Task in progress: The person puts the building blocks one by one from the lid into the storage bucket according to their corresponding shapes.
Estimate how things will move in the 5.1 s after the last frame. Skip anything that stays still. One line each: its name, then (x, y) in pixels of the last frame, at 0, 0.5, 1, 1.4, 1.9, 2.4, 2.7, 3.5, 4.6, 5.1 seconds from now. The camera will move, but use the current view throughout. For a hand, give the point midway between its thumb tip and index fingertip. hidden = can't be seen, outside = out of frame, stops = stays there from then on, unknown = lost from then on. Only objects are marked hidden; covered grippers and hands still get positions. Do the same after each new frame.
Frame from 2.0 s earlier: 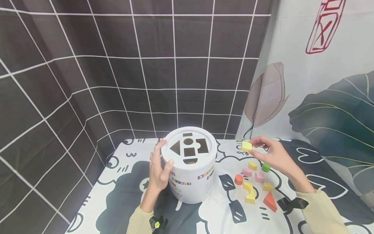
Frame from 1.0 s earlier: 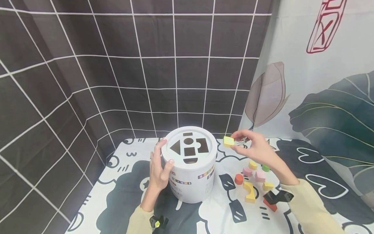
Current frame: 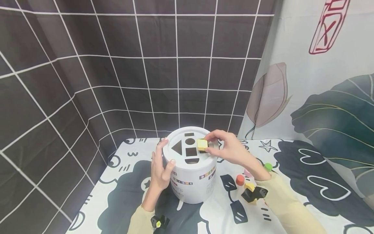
yellow cube block: (202, 145) (193, 147) hidden hidden hidden hidden hidden hidden hidden hidden
right hand: (209, 146) (199, 149) (198, 149) (224, 137) (248, 140) (266, 146) (277, 149) (284, 164) (275, 169) (273, 168)

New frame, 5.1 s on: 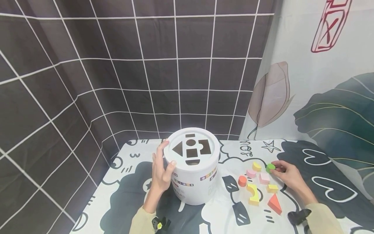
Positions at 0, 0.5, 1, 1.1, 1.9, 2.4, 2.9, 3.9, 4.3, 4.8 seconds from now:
green cylinder block: (271, 168) (273, 166) (271, 161) (271, 160) (262, 152) (257, 146) (248, 140) (224, 132) (212, 132) (201, 133)
right hand: (276, 169) (278, 166) (276, 162) (276, 160) (266, 151) (261, 146) (252, 140) (228, 132) (215, 132) (205, 133)

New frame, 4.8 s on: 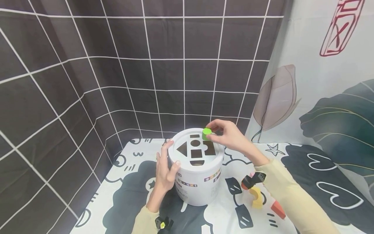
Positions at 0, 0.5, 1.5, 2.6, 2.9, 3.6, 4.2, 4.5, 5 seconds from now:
green cylinder block: (207, 134) (198, 139) (196, 140) hidden hidden hidden hidden hidden hidden
right hand: (210, 134) (201, 138) (199, 140) (250, 142) (259, 148) (269, 158) (271, 165) (271, 167) (269, 169)

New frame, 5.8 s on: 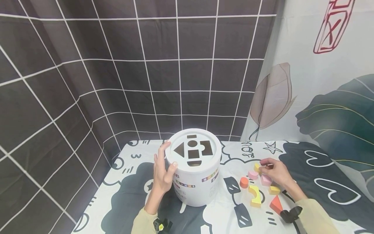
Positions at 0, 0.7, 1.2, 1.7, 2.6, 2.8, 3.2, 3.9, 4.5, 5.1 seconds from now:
yellow semicircle block: (258, 167) (258, 167) (258, 167) (259, 167) (256, 156) (254, 154) (252, 150) (242, 143) (226, 144) (211, 148)
right hand: (264, 168) (264, 169) (264, 170) (265, 169) (261, 158) (260, 155) (257, 150) (248, 143) (231, 144) (216, 149)

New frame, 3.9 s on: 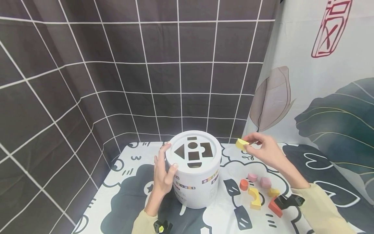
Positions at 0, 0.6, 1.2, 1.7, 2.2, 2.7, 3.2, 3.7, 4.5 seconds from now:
yellow semicircle block: (242, 144) (226, 146) (211, 150) (199, 157) (195, 162) hidden hidden hidden hidden
right hand: (248, 145) (231, 146) (216, 150) (204, 157) (200, 163) (221, 153) (264, 161) (277, 177) (282, 189)

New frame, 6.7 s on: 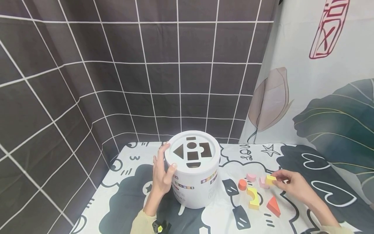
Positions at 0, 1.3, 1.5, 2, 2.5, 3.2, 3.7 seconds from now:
small yellow rectangular block: (271, 180) (245, 148) (236, 142) (223, 136) (210, 131) (196, 131) (191, 134)
right hand: (276, 182) (250, 148) (242, 143) (229, 135) (216, 132) (201, 131) (196, 133)

